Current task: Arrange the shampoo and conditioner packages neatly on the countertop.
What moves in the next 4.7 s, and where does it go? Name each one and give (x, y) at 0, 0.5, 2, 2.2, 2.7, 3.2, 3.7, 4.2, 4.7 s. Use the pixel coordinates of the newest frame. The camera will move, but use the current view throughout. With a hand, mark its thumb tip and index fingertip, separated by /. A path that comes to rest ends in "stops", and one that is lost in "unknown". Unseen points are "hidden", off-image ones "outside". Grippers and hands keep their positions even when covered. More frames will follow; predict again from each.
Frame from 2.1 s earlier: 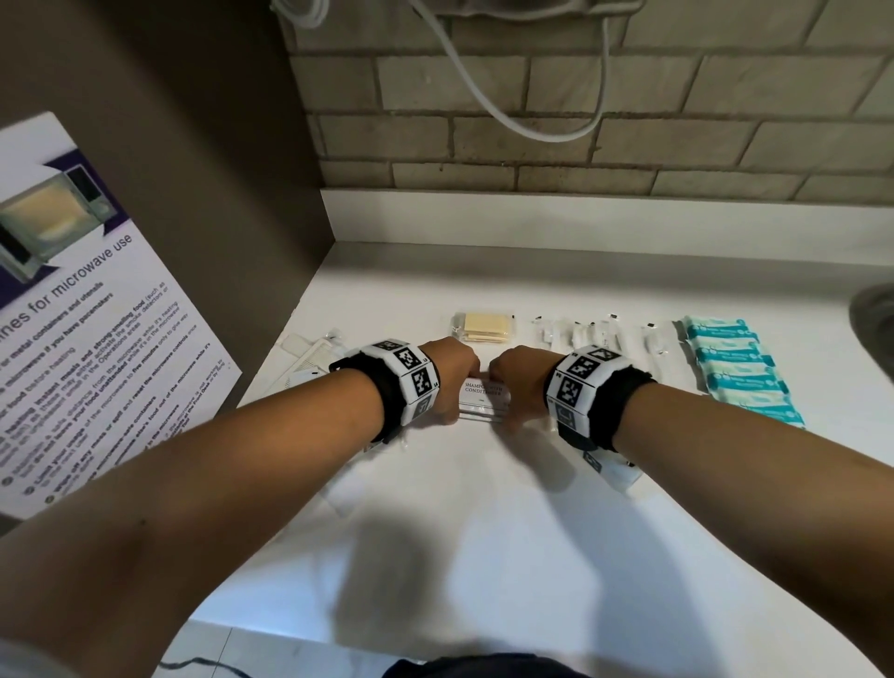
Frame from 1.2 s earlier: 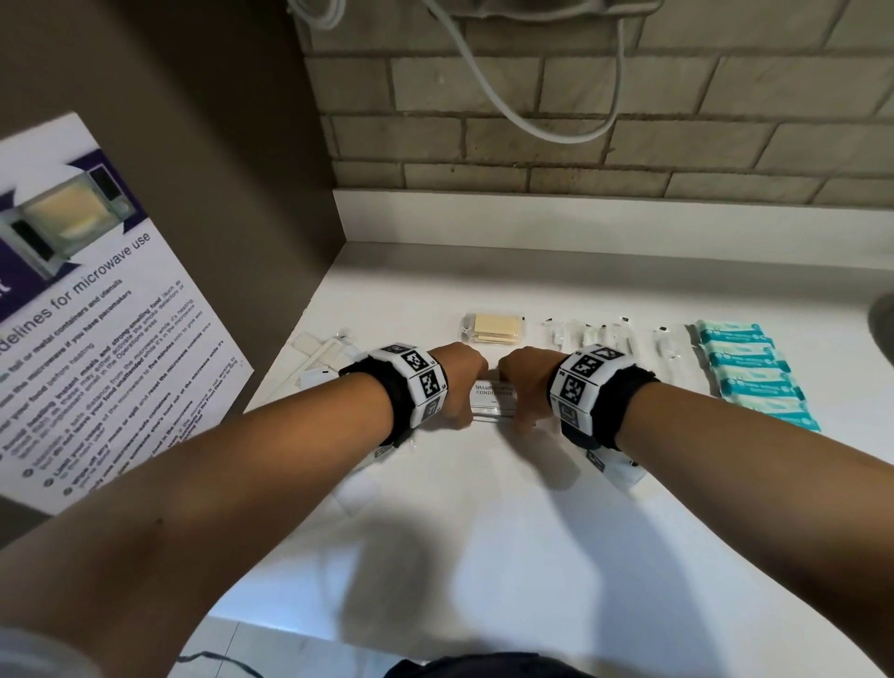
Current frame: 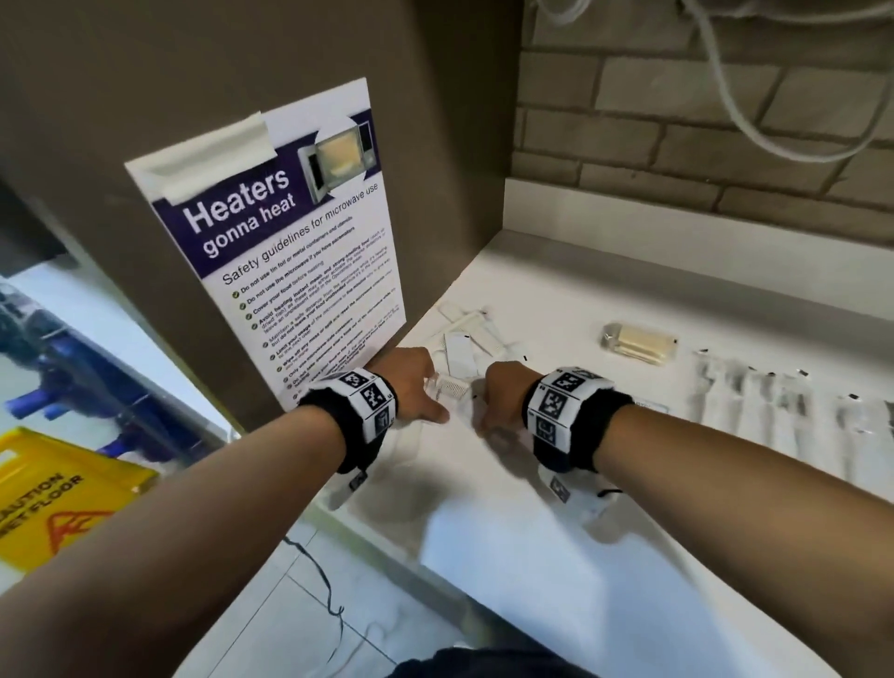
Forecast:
bunch of small white sachets: (455, 384) (464, 359) (468, 290) (465, 278) (452, 275) (452, 274) (440, 276) (455, 272) (510, 277)
left hand: (450, 419)/(428, 382) (437, 409)/(418, 379) (440, 279)/(452, 279) (433, 269)/(443, 271) (423, 275)/(436, 252) (424, 277)/(445, 260) (420, 284)/(437, 270) (423, 272)/(445, 263) (468, 277)/(493, 273)
right hand: (485, 434)/(492, 422) (471, 372)/(493, 370) (490, 311)/(490, 292) (507, 336)/(508, 326) (524, 377)/(522, 369) (515, 334)/(515, 337) (458, 380)/(467, 364) (517, 293)/(526, 283) (512, 329)/(518, 287)

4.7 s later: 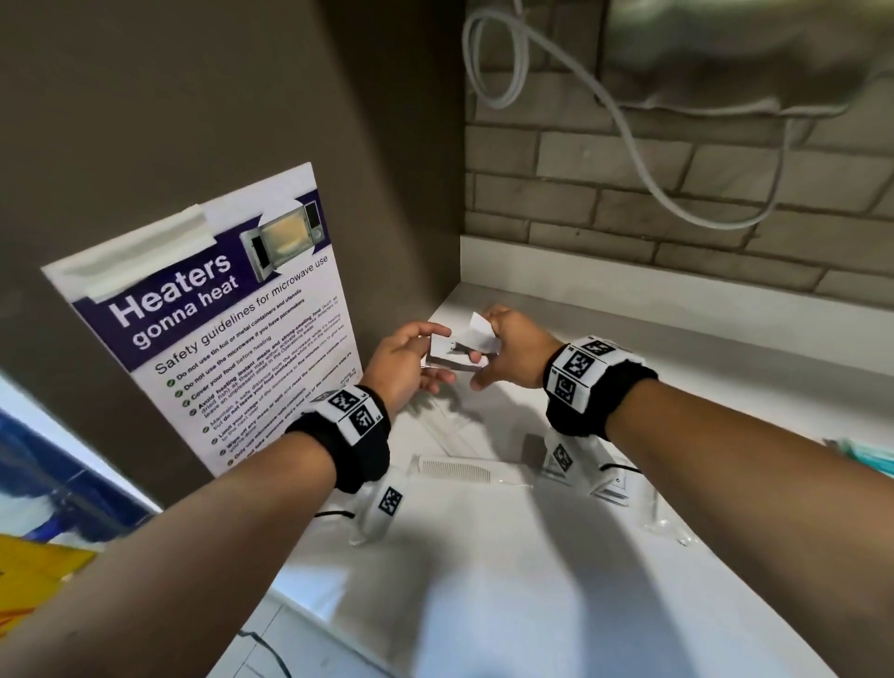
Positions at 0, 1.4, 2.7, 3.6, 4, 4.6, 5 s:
bunch of small white sachets: (458, 350) (441, 339) (448, 324) (428, 347) (424, 345) (425, 349) (445, 350)
left hand: (423, 340)/(448, 336) (436, 343)/(433, 326) (423, 336)/(443, 331) (414, 339)/(420, 330) (411, 338)/(417, 330) (406, 344)/(415, 332) (424, 345)/(436, 333)
right hand: (470, 390)/(473, 348) (477, 336)/(487, 330) (469, 332)/(464, 327) (462, 388)/(465, 385) (486, 388)/(481, 371) (476, 350)/(484, 345) (487, 357)/(489, 322)

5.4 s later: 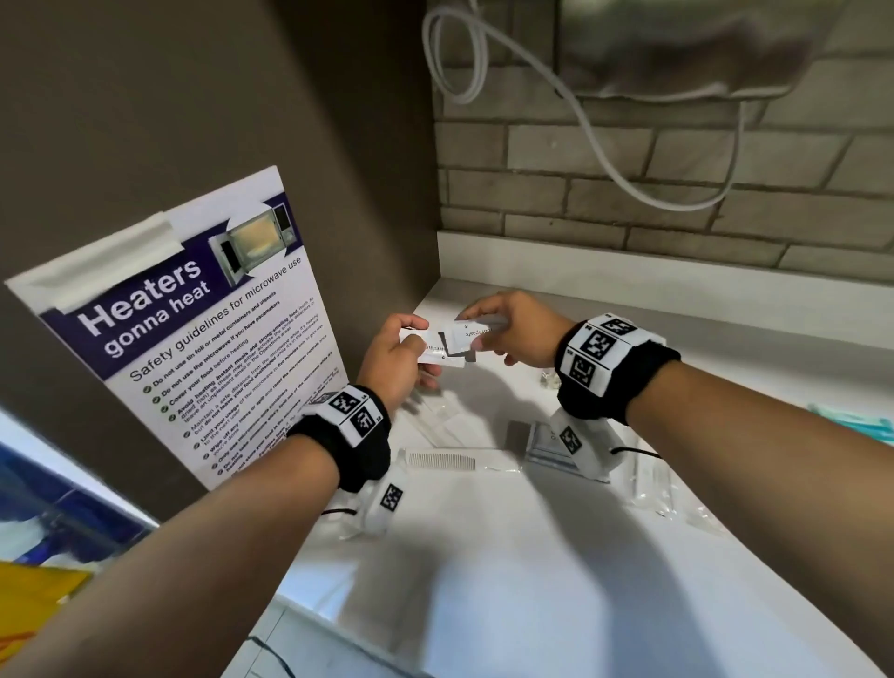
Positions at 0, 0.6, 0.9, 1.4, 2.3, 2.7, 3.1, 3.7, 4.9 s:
bunch of small white sachets: (441, 345) (470, 350) (463, 339) (494, 342) (575, 378) (567, 398) (571, 406) stops
left hand: (416, 344)/(433, 329) (454, 308)/(465, 325) (452, 326)/(464, 318) (497, 369)/(498, 322) (568, 407)/(570, 381) (553, 414)/(559, 394) (558, 422)/(559, 398) (551, 422)/(553, 394) (511, 351)/(512, 338)
right hand: (474, 343)/(459, 323) (470, 339)/(461, 332) (467, 368)/(467, 300) (510, 369)/(514, 347) (594, 406)/(596, 386) (586, 427)/(581, 399) (588, 431)/(588, 403) (588, 431)/(579, 398) (575, 387)/(591, 370)

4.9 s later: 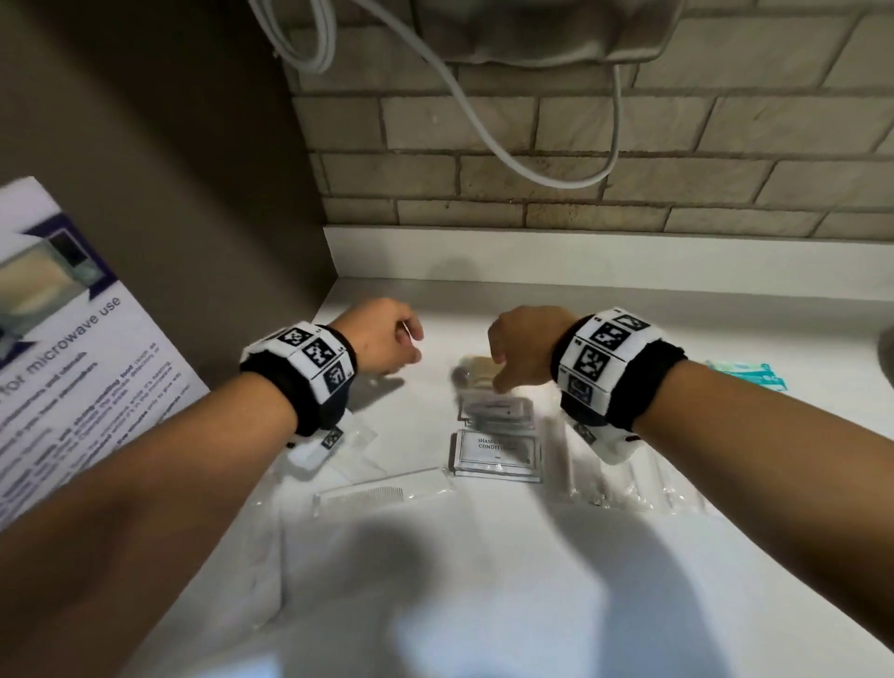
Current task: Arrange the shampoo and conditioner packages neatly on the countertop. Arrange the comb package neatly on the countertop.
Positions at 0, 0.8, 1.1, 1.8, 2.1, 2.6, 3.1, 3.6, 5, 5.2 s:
white comb in clear wrapper: (380, 493) (364, 500) (379, 453) (328, 430) (311, 449) (304, 455) (348, 437) (386, 405) (381, 397) (379, 373)
white comb in clear wrapper: hidden hidden hidden (345, 383) (320, 415) (309, 433) (355, 418) (407, 391) (411, 372) (406, 346)
white comb in clear wrapper: hidden hidden (352, 484) (354, 432) hidden hidden hidden (413, 421) (424, 402) (417, 377)
white comb in clear wrapper: hidden hidden hidden (268, 390) (236, 413) (261, 485) (307, 430) (322, 400) hidden hidden
white comb in clear wrapper: hidden hidden hidden (256, 583) (256, 583) (239, 553) (278, 488) (312, 432) (312, 462) (312, 462)
left hand: (421, 360)/(420, 345) (355, 456)/(349, 420) (329, 446)/(338, 438) (287, 377)/(280, 376) (249, 414)/(239, 406) (287, 505)/(256, 490) (311, 446)/(296, 427) (333, 399)/(317, 382) (334, 388)/(357, 350) (367, 364)/(380, 345)
right hand: (494, 391)/(507, 366) (408, 505)/(388, 493) (405, 448)/(405, 440) (362, 414)/(373, 398) (326, 470)/(354, 427) (355, 488)/(329, 461) (374, 477)/(372, 422) (393, 427)/(411, 420) (396, 402)/(410, 395) (389, 374)/(395, 368)

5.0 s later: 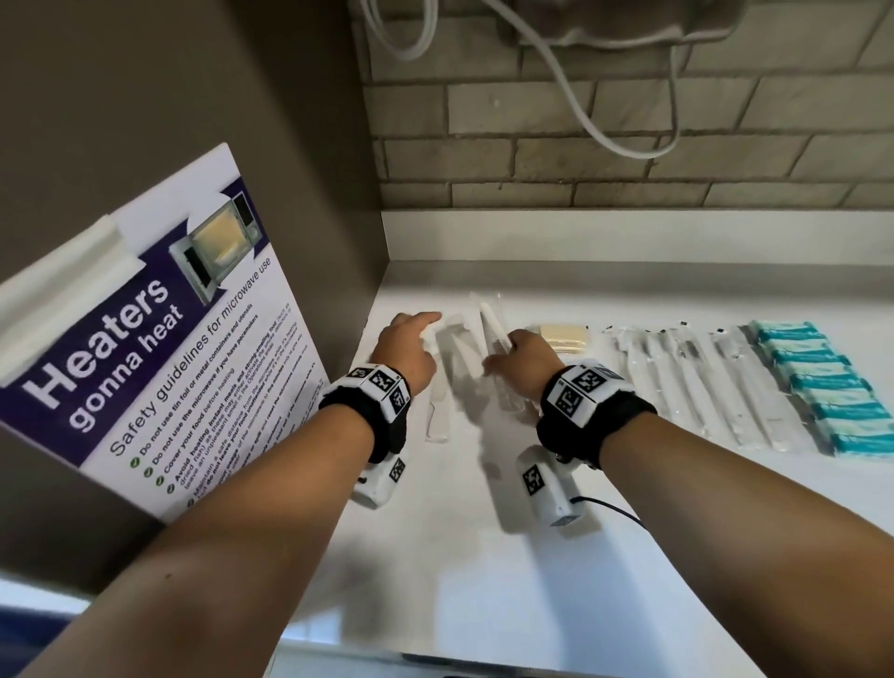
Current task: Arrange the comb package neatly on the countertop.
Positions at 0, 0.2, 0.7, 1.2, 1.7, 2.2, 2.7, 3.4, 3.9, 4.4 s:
white comb in clear wrapper: (472, 358) (472, 333) (468, 379) (469, 400) (462, 377) (420, 367) (422, 359) (427, 378) (431, 397) (431, 397)
white comb in clear wrapper: (497, 335) (498, 310) (519, 297) (529, 302) (520, 315) (492, 322) (491, 321) (503, 322) (488, 359) (479, 392)
white comb in clear wrapper: (503, 366) (500, 341) (506, 325) (516, 335) (507, 340) (483, 350) (477, 354) (487, 355) (420, 331) (416, 339)
white comb in clear wrapper: (439, 398) (439, 398) (439, 398) (439, 398) (438, 373) (396, 367) hidden hidden hidden hidden
left hand: (420, 356)/(438, 320) (455, 331)/(464, 313) (480, 372)/(465, 358) (481, 389)/(462, 379) (489, 413)/(484, 376) (439, 405)/(434, 370) (452, 403)/(433, 375) (477, 324)/(475, 331) (418, 317)/(417, 304) (411, 324)/(414, 308)
right hand: (485, 363)/(495, 358) (482, 335)/(486, 331) (509, 317)/(502, 321) (515, 335)/(516, 337) (507, 342)/(507, 345) (483, 351)/(483, 353) (476, 354)/(480, 358) (487, 352)/(491, 356) (482, 378)/(505, 351) (475, 392)/(484, 393)

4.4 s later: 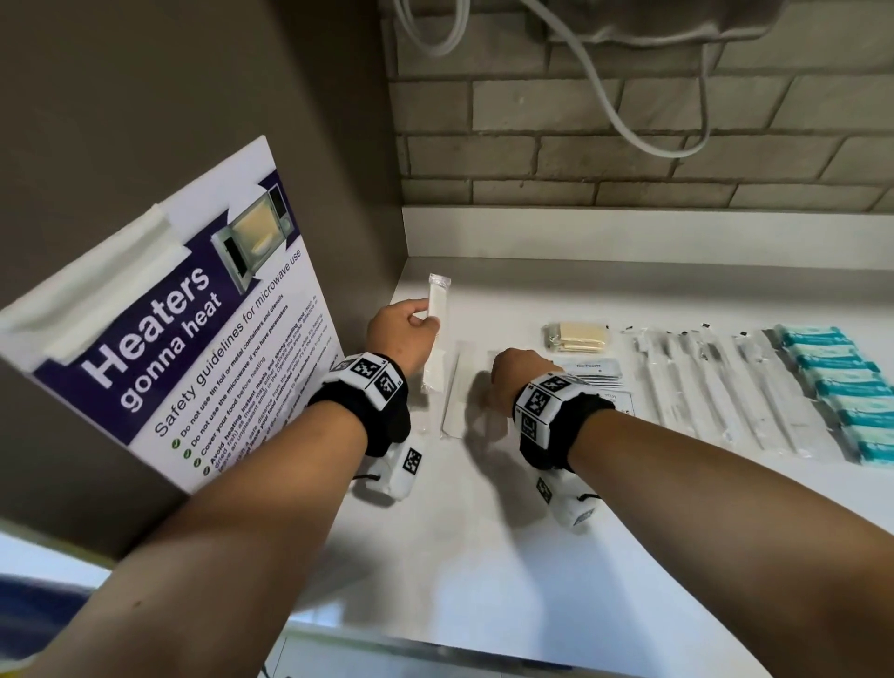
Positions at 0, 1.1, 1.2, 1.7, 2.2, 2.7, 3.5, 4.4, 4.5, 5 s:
white comb in clear wrapper: (497, 387) (498, 395) (498, 396) (504, 382) (519, 380) stops
white comb in clear wrapper: (436, 333) (451, 383) (451, 383) (468, 373) (485, 372) (491, 371) stops
left hand: (432, 318)/(435, 302) (462, 378)/(465, 373) (451, 377)/(462, 368) (472, 417)/(481, 386) (496, 416)/(493, 379) (499, 426)/(493, 397) (504, 425)/(503, 392) (473, 417)/(469, 392) stops
right hand: (493, 387)/(502, 388) (487, 400)/(489, 395) (490, 401)/(495, 397) (487, 428)/(490, 410) (507, 430)/(504, 421) (520, 439)/(511, 423) (524, 432)/(512, 425) (496, 429)/(486, 414) (495, 430)/(484, 422) (495, 427)/(483, 423)

